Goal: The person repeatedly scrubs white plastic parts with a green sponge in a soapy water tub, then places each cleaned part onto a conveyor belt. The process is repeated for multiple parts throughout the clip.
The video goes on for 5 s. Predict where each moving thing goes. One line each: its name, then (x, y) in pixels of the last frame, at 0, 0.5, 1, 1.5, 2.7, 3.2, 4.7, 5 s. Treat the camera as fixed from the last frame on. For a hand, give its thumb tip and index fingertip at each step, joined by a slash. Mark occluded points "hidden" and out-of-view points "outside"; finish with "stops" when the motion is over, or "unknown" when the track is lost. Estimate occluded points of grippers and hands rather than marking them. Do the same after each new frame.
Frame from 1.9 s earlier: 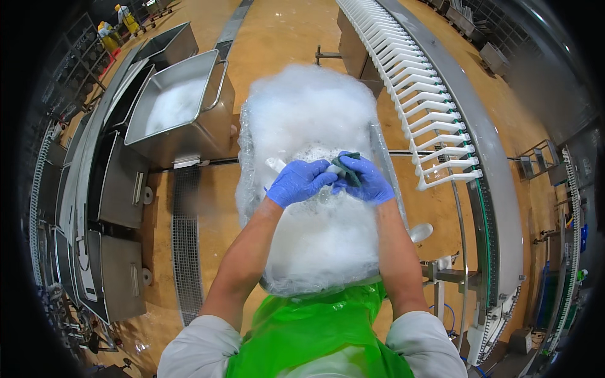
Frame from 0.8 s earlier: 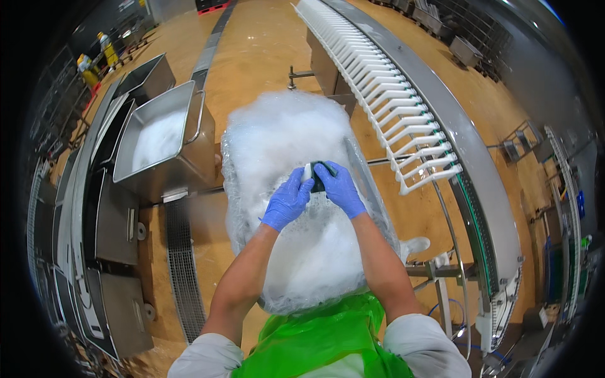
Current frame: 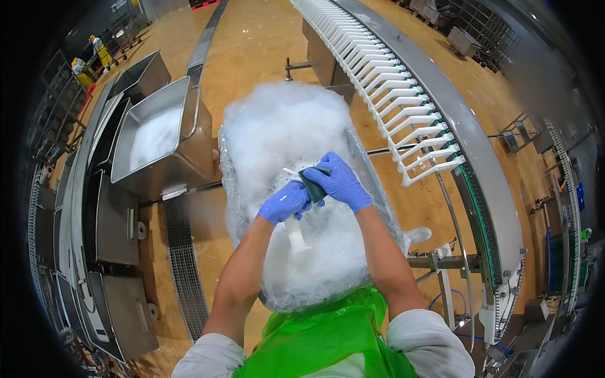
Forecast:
green scouring sponge: (314, 184) (318, 192) (307, 174) (325, 163) (316, 173) (320, 167) hidden (327, 160)
white plastic hook-shaped part: (292, 223) (283, 224) (301, 193) (297, 196) (331, 148) (336, 150) hidden (324, 147)
left hand: (317, 191)/(319, 201) (313, 190)/(309, 204) (299, 165)/(309, 174) (305, 167)/(310, 178) (334, 193)/(326, 184) (327, 191)/(323, 185) (304, 196)/(297, 193) (302, 159)/(310, 167)
right hand: (306, 173)/(310, 175) (309, 177)/(304, 179) (302, 168)/(301, 164) (323, 151)/(317, 153) (312, 163)/(311, 161) (314, 155)/(317, 155) (324, 201)/(323, 198) (323, 158)/(328, 155)

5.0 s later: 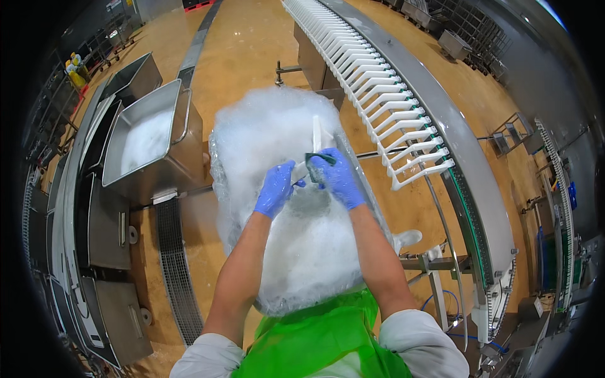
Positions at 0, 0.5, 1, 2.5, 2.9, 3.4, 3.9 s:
green scouring sponge: (318, 164) (332, 149) (320, 155) (333, 161) (301, 179) (323, 166) (315, 185)
white plastic hook-shaped part: (315, 151) (328, 177) (317, 158) (298, 177) (296, 199) (306, 207) hidden
left hand: (293, 164)/(301, 172) (304, 178)/(309, 187) (298, 170)/(306, 174) (296, 151)/(310, 165) (292, 149)/(307, 164) (322, 186)/(325, 187) (313, 193)/(316, 189)
right hand: (313, 162)/(318, 160) (338, 138)/(330, 151) (316, 148)/(317, 145) (331, 152)/(329, 154) (295, 177)/(305, 171) (317, 162)/(320, 154) (311, 169)/(306, 172)

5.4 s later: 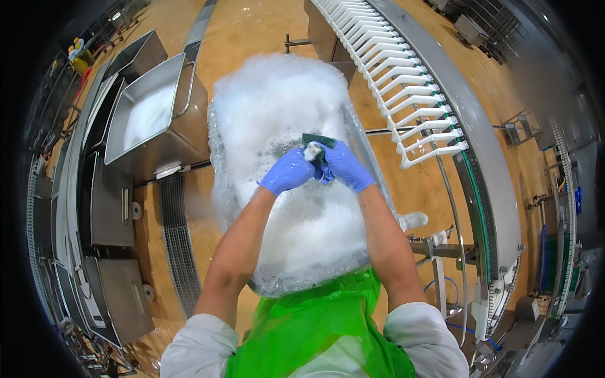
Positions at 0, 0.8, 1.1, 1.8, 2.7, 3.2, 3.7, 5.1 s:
green scouring sponge: (319, 146) (328, 157) (324, 154) (327, 141) (329, 150) (339, 153) (316, 154) (323, 154)
white plastic hook-shaped part: (311, 156) (287, 181) (310, 167) (307, 195) (296, 189) (314, 158) (296, 158) (297, 189)
left hand: (318, 156)/(317, 171) (302, 158)/(303, 160) (306, 163)/(303, 160) (320, 152)/(321, 154) (317, 142)/(315, 156) (324, 159)/(321, 138) (309, 146)/(312, 134) (320, 157)/(329, 164)
right hand: (314, 146)/(306, 150) (322, 157)/(318, 155) (322, 150)/(321, 145) (325, 130)/(322, 129) (324, 141)/(315, 129) (328, 139)/(324, 143) (323, 158)/(322, 155) (318, 146)/(315, 143)

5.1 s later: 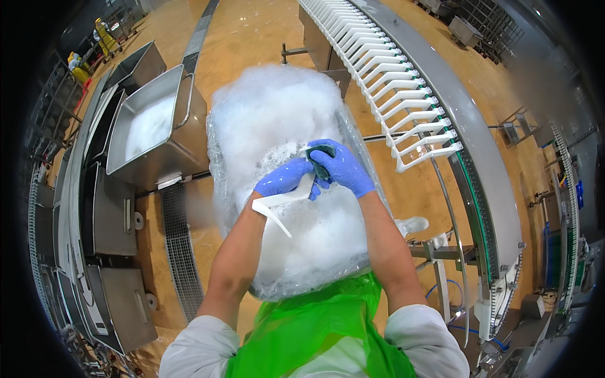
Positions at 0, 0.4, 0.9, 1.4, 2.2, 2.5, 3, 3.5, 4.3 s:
green scouring sponge: (320, 161) (326, 154) (332, 149) (327, 151) (319, 151) (324, 149) (327, 150) (324, 143) hidden
white plastic hook-shaped part: (295, 195) (288, 193) (285, 189) (310, 177) (311, 177) (313, 175) (297, 180) (300, 185) (438, 154)
left hand: (316, 164)/(326, 170) (312, 162)/(322, 169) (310, 158)/(317, 169) (309, 163)/(311, 171) (311, 155)/(311, 164) (313, 153)/(313, 160) (297, 153)/(295, 152) (304, 156)/(305, 139) (444, 166)/(456, 154)
right hand: (315, 153)/(312, 150) (322, 142)/(315, 144) (332, 132)/(319, 139) (327, 146)/(326, 144) (316, 150)/(323, 152) (325, 143)/(331, 146) (325, 155)/(324, 154) (324, 148)/(324, 149) (297, 178)/(295, 180)

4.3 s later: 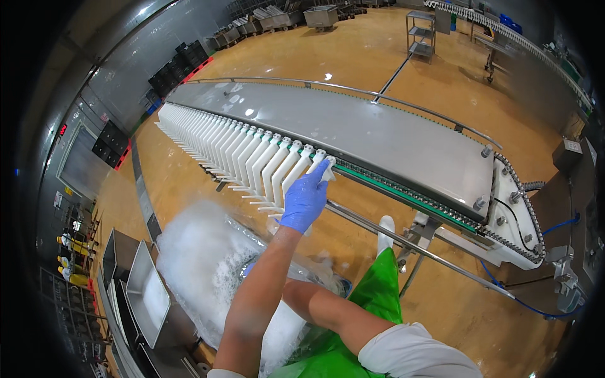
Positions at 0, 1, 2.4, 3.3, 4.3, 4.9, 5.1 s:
green scouring sponge: hidden hidden (226, 264) (270, 248) (235, 256) (236, 264) (269, 271)
white plastic hook-shaped part: (304, 184) (317, 196) stops
white plastic hook-shaped part: hidden hidden (231, 285) (265, 261) (228, 279) stops
left hand: (324, 184)/(326, 161) (234, 278)/(229, 276) (237, 275)/(240, 274) (262, 270)/(264, 268) (236, 270)/(238, 269) (229, 270)/(234, 275) (230, 275)/(231, 278)
right hand: (246, 281)/(249, 282) (258, 274)/(260, 273) (217, 260)/(221, 266) (266, 249)/(265, 246) (229, 249)/(223, 254) (236, 268)/(237, 269) (264, 270)/(267, 269)

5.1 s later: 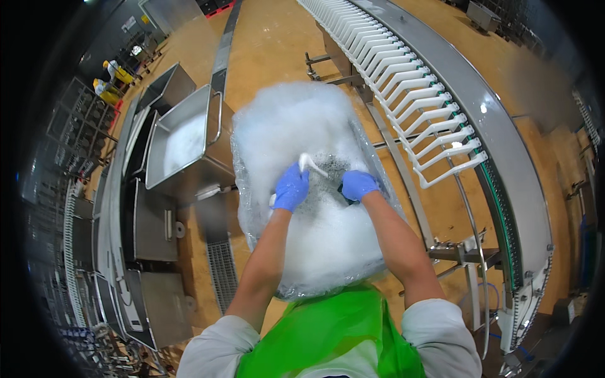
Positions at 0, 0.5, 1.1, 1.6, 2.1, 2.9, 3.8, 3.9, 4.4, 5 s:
green scouring sponge: (344, 192) (322, 173) (328, 176) (333, 161) (334, 156) (327, 165) (327, 155) (334, 148) (353, 129) (364, 128)
white plastic hook-shaped part: (295, 175) (302, 199) (300, 204) (305, 196) (314, 181) (342, 147) (338, 137) (344, 133) (351, 155) (361, 159)
left hand: (308, 173)/(303, 175) (311, 170)/(312, 179) (316, 169)/(315, 185) (318, 160)/(327, 179) (322, 166)/(328, 167) (346, 183)/(342, 170) (345, 176)/(330, 161) (341, 171)/(332, 165) (326, 156)/(334, 179) (334, 160)/(343, 188)
right hand: (341, 189)/(342, 189) (320, 154)/(319, 156) (321, 162)/(314, 164) (324, 146)/(311, 154) (332, 145)/(335, 141) (317, 157)/(322, 156) (321, 143)/(321, 146) (329, 135)/(330, 137) (343, 123)/(345, 125) (357, 118)/(363, 124)

